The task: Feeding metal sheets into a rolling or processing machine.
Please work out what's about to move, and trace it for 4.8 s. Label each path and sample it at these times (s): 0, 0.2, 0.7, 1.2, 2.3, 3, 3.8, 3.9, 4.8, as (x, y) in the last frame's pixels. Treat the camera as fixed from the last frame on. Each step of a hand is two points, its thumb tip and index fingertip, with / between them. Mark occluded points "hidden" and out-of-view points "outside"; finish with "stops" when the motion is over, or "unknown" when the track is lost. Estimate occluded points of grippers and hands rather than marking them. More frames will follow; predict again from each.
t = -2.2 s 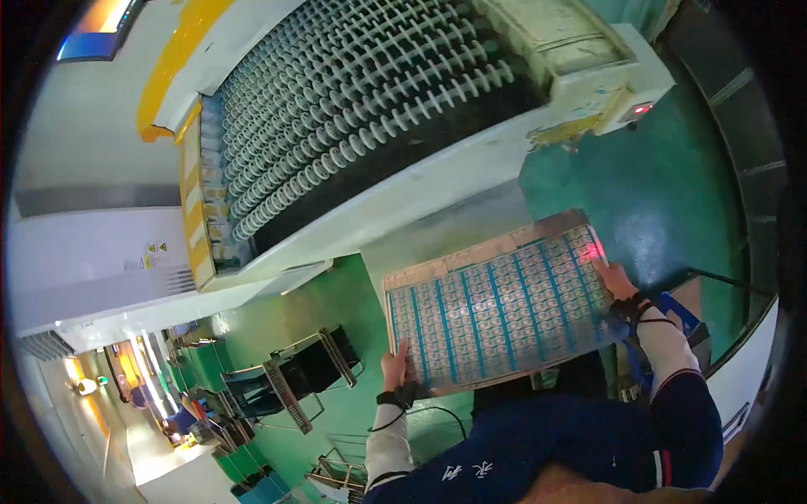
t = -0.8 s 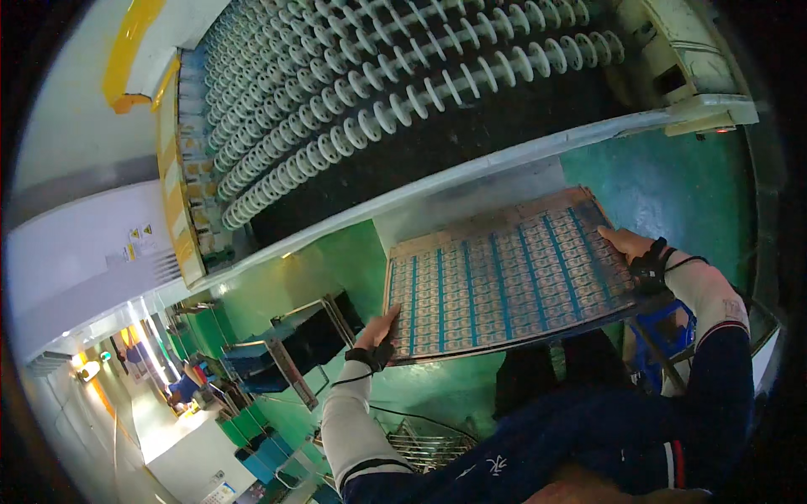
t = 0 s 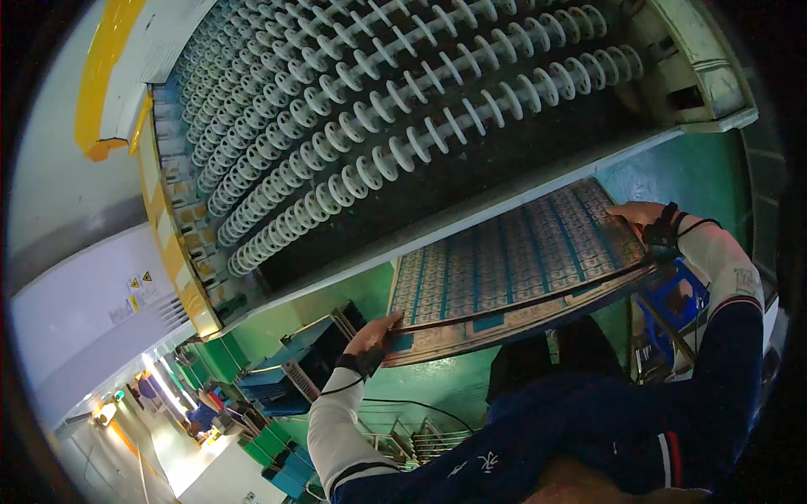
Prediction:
stack of copper circuit panels: (514, 271) (512, 265) (503, 249) (483, 210) (471, 209) stops
copper sheet with blue patches: hidden hidden hidden hidden hidden (488, 268) (484, 305) (466, 286) (317, 99)
left hand: (398, 315)/(404, 324) (384, 309)/(394, 316) (351, 302)/(366, 296) (319, 286)/(339, 279) (354, 281)/(352, 271) (383, 314)/(384, 306) (368, 339)/(377, 341) (320, 345)/(329, 344) (207, 295)/(207, 296)
right hand: (612, 212)/(619, 230) (611, 197)/(605, 216) (629, 178)/(624, 194) (626, 166)/(618, 167) (633, 187)/(645, 159) (516, 262)/(518, 257) (570, 298)/(581, 284) (604, 297)/(616, 282) (406, 127)/(407, 130)

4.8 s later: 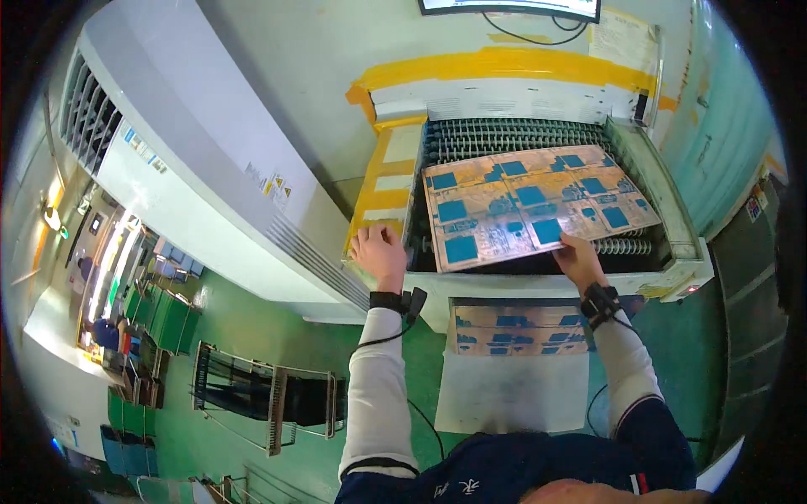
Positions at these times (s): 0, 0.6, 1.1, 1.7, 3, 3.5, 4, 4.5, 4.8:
stack of copper circuit panels: (523, 328) (523, 328) (523, 328) (523, 328) (553, 340) (553, 339) (556, 333) stops
copper sheet with blue patches: (532, 202) (536, 173) (536, 173) (537, 163) (543, 154) stops
left hand: (386, 230)/(383, 231) (386, 230)/(383, 231) (419, 232)/(407, 228) (535, 208)/(519, 185) (447, 338)/(446, 335) (471, 336)/(455, 322) (462, 344)/(454, 343) (455, 369)/(444, 366) (444, 399)/(447, 402)
right hand: (564, 234)/(563, 235) (549, 244)/(544, 254) (613, 291)/(610, 296) (603, 284)/(606, 285) (644, 327)/(651, 318) (634, 338)/(642, 323) (646, 351)/(658, 335) (563, 378)/(564, 376) (582, 368)/(586, 366)

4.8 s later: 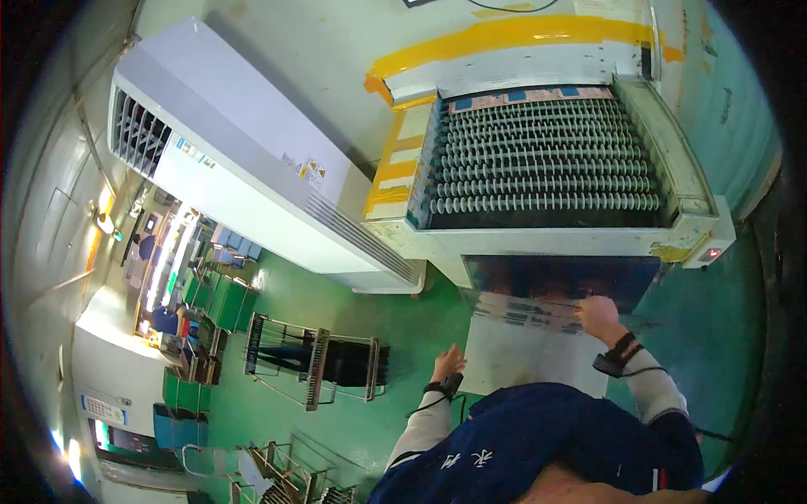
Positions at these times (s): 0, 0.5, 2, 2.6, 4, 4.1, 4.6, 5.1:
copper sheet with blue patches: (549, 312) (587, 180) (501, 131) stops
copper sheet with blue patches: hidden hidden hidden hidden (516, 316) (512, 320) (527, 309) (576, 183)
left hand: (454, 345)/(458, 350) (462, 367)/(458, 364) (455, 307)/(459, 315) (471, 274)/(456, 259) (459, 308)/(450, 307) (455, 315)/(446, 311) (434, 362)/(436, 366) (435, 356)/(439, 360)
right hand: (580, 314)/(585, 313) (653, 243)/(652, 242) (552, 198)/(545, 207) (653, 276)/(654, 275) (559, 317)/(561, 315) (555, 316)/(558, 316) (582, 309)/(585, 304) (634, 258)/(627, 251)

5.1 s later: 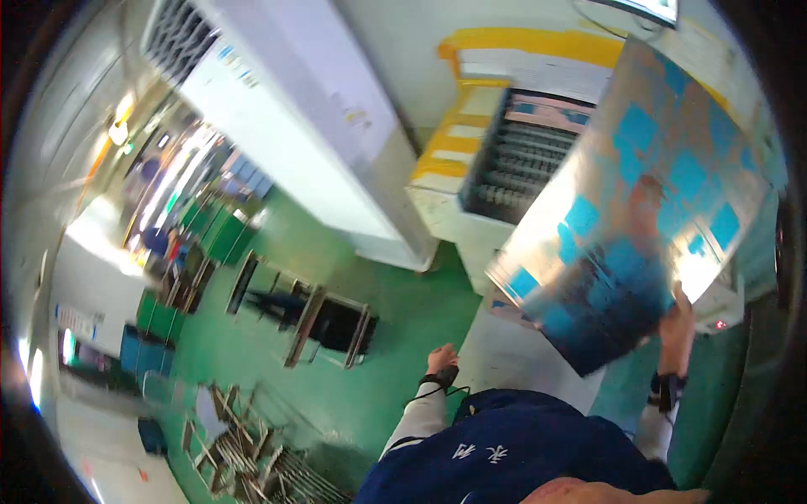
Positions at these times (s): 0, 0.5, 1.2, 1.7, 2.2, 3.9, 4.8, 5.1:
stack of copper circuit panels: (507, 309) (507, 309) (507, 309) (507, 309) (556, 309) (563, 312) stops
copper sheet with blue patches: (637, 208) (600, 222) (608, 191) stops
white-seated metal stool: hidden hidden hidden hidden hidden outside (485, 492) (510, 480)
left hand: (446, 345)/(449, 351) (446, 369)/(438, 364) (448, 348)/(443, 346) (473, 289)/(473, 279) (489, 277)/(482, 258) (471, 300)/(464, 296) (479, 314)/(476, 314) (478, 322)/(476, 320)
right hand: (677, 292)/(669, 285) (623, 276)/(620, 274) (610, 245)/(599, 251) (642, 333)/(639, 332) (639, 333)/(654, 321) (505, 487)/(511, 484) (487, 460)/(490, 458) (504, 442)/(507, 441)

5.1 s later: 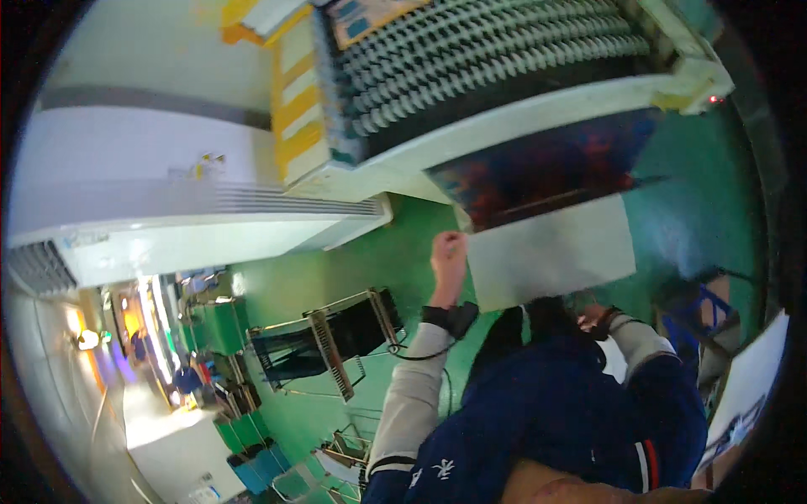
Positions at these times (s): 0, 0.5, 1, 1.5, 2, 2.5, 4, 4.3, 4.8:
copper sheet with blue patches: hidden (506, 240) (515, 258) (548, 254) (555, 257) (543, 77) (481, 19) stops
left hand: (460, 239)/(456, 237) (473, 240)/(465, 240) (480, 257)/(469, 253) (470, 320)/(465, 314) (483, 364)/(485, 358) (487, 359)/(488, 355) (496, 352)/(499, 349) (493, 357)/(497, 354) (490, 358)/(493, 355)
right hand: (580, 323)/(582, 320) (578, 219)/(571, 198) (579, 218)/(581, 212) (575, 210)/(577, 204) (591, 183)/(599, 175) (624, 62)/(614, 56) (532, 145)/(528, 136) (550, 156)/(536, 138) (557, 167)/(540, 145)

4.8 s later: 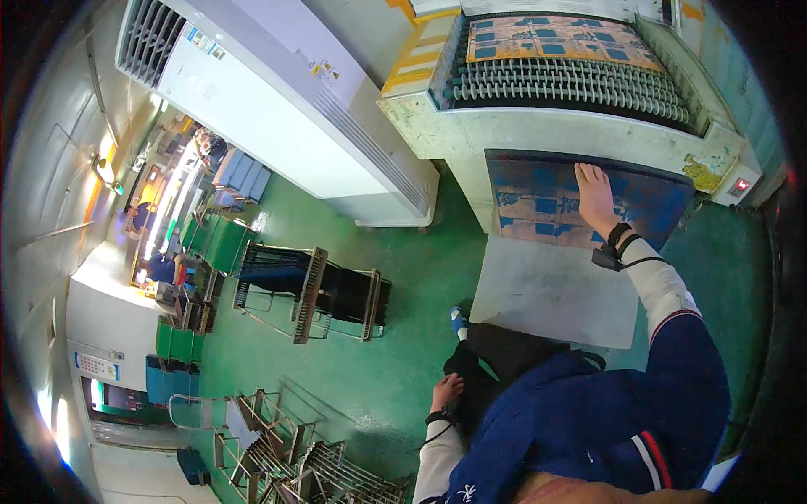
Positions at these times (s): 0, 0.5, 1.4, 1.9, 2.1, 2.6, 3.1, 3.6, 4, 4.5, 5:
copper sheet with blue patches: hidden (591, 207) (581, 113) (567, 71) (575, 70) (565, 56) stops
copper sheet with blue patches: hidden hidden hidden hidden hidden hidden hidden hidden (575, 214) (567, 234) (571, 232)
right hand: (588, 190)/(581, 165) (590, 196)/(584, 171) (643, 149)/(645, 151) (628, 102)/(627, 102) (621, 101)/(620, 103) (617, 98)/(608, 105) (591, 170)/(592, 164) (593, 175)/(591, 163) (587, 191)/(592, 185) (586, 224)/(590, 220) (589, 226)/(591, 218)

